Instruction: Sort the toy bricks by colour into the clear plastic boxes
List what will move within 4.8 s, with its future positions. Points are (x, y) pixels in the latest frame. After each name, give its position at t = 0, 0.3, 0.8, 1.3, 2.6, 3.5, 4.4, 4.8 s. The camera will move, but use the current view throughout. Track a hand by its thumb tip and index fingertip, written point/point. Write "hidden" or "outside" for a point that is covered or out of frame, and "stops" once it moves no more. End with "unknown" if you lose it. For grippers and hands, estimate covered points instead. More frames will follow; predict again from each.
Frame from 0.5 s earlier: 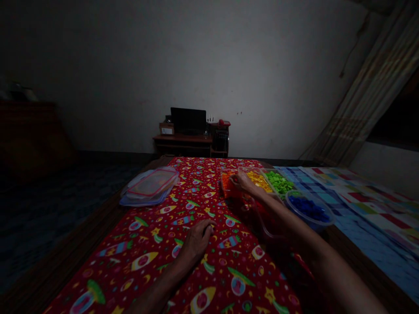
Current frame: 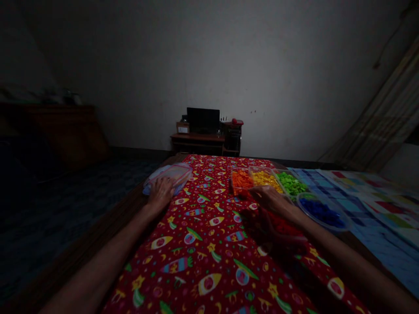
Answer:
pink-rimmed rectangular lid: (172, 176) (172, 176) (174, 177) (210, 172) (290, 231) (283, 227) stops
clear box of red bricks: (283, 227) (283, 227) (280, 209) (283, 215) (289, 241) (282, 237) stops
left hand: (173, 188)/(177, 184) (171, 188)/(172, 190) (170, 179)/(170, 180) (194, 182)/(192, 182) (282, 245)/(272, 257) unknown
right hand: (253, 194)/(254, 200) (260, 210)/(257, 213) (270, 224)/(262, 222) (288, 242)/(285, 244) (320, 240)/(311, 245) (295, 235)/(285, 221) (299, 240)/(283, 231) (300, 244)/(285, 232)

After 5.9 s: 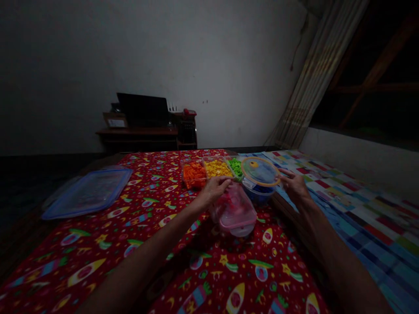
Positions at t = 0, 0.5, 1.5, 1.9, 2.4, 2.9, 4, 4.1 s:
pink-rimmed rectangular lid: (233, 208) (233, 208) (232, 205) (232, 206) (224, 213) stops
round orange-rimmed lid: (260, 171) (259, 181) (255, 181) (253, 180) (253, 183) (259, 187) (258, 196) (258, 196)
clear box of red bricks: (233, 217) (233, 217) (233, 215) (232, 216) (225, 223) stops
round box of blue bricks: (259, 188) (259, 188) (257, 192) (256, 194) (255, 194) (259, 197) (258, 207) (258, 207)
left hand: (231, 181)/(235, 183) (212, 193)/(207, 189) (218, 195)/(212, 193) (220, 198)/(213, 191) (211, 203)/(204, 193) (210, 203)/(202, 194) (181, 177)/(178, 184) (177, 177)/(174, 184)
right hand: (274, 176)/(275, 169) (275, 180)/(272, 179) unknown

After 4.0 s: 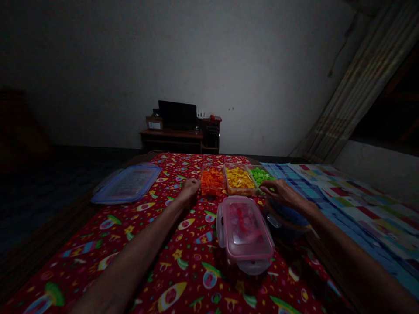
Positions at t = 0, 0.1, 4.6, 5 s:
left hand: (204, 181)/(200, 187) (200, 181)/(196, 187) (194, 181)/(192, 189) (157, 194)/(157, 191)

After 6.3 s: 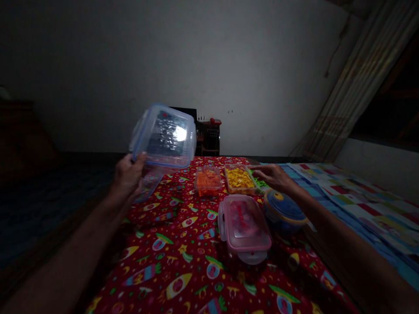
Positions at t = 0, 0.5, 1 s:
blue-rimmed rectangular lid: (165, 137) (243, 160) (271, 149)
left hand: (150, 152)/(146, 160) (235, 166)/(234, 171) (233, 188)/(235, 190)
right hand: (251, 171)/(247, 172) (257, 163)/(259, 162) (287, 152)/(286, 148)

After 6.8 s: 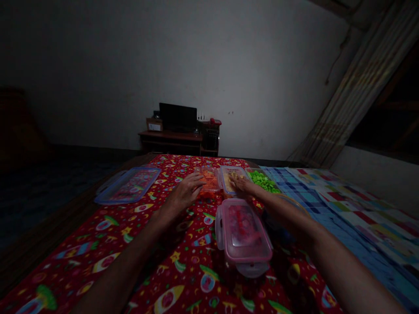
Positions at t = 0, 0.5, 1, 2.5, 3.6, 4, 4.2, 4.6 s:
blue-rimmed rectangular lid: (130, 185) (130, 185) (130, 185) hidden hidden hidden hidden (182, 165)
left hand: (201, 186)/(207, 186) (192, 183)/(198, 183) (147, 201)/(140, 197) unknown

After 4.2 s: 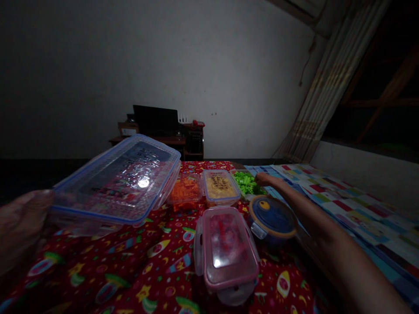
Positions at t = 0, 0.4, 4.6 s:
blue-rimmed rectangular lid: hidden (147, 179) (245, 177)
right hand: (257, 181)/(257, 177) (242, 172)/(244, 176) (235, 194)/(231, 189)

